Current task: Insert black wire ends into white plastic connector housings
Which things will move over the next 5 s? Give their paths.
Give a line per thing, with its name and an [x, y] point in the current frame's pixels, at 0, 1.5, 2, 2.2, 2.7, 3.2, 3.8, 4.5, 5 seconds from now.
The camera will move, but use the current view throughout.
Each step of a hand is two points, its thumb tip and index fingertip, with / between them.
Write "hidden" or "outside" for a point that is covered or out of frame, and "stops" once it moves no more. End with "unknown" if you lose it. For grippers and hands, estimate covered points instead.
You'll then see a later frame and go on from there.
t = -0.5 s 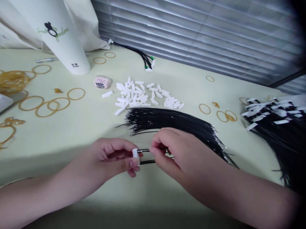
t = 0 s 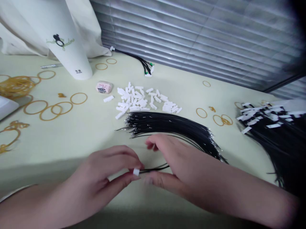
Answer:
white connector housing with black wires: [136, 172] [132, 157] [133, 159] [132, 159] [133, 159] [132, 156] [133, 160] [132, 155] [132, 156]
thin black wire: hidden hidden hidden hidden hidden hidden hidden [148, 147] [141, 152]
left hand: [133, 178]/[140, 178] [138, 158]/[138, 153] [137, 159]/[140, 160] [138, 161]/[141, 162] [138, 162]/[138, 159] [137, 160]/[137, 158] [139, 160]/[139, 160] [137, 158]/[137, 152] [137, 158]/[138, 155]
right hand: [147, 175]/[148, 157] [152, 156]/[156, 166] [150, 152]/[153, 162] [145, 153]/[150, 163] [146, 150]/[147, 155] [150, 152]/[154, 160] [143, 147]/[142, 144] [154, 144]/[162, 155] [149, 155]/[159, 164]

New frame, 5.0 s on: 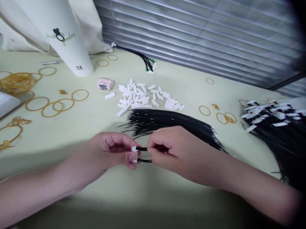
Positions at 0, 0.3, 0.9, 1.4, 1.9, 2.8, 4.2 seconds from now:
white connector housing with black wires: [134, 153] [135, 156] [134, 154] [134, 149] [134, 150] [136, 156] [132, 147]
thin black wire: hidden hidden hidden hidden hidden [149, 126] [143, 151]
left hand: [139, 156]/[140, 152] [140, 157]/[140, 154] [140, 155]/[138, 152] [137, 150]/[137, 145] [138, 154]/[137, 147] [139, 158]/[138, 158] [137, 150]/[135, 145]
right hand: [152, 152]/[162, 162] [147, 149]/[155, 159] [141, 131]/[138, 129] [161, 157]/[163, 170] [154, 152]/[166, 165] [153, 123]/[152, 127] [152, 149]/[154, 158]

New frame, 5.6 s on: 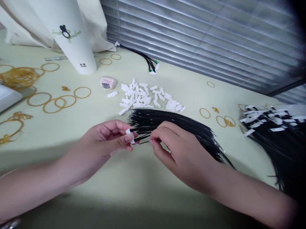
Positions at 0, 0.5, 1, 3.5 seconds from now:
white connector housing with black wires: [130, 136] [131, 138] [132, 139] outside
left hand: [134, 137]/[132, 133] [135, 140]/[133, 135] [135, 140]/[134, 136] [151, 162]/[170, 160]
right hand: [156, 143]/[154, 146] [158, 142]/[153, 149] [159, 145]/[154, 152] outside

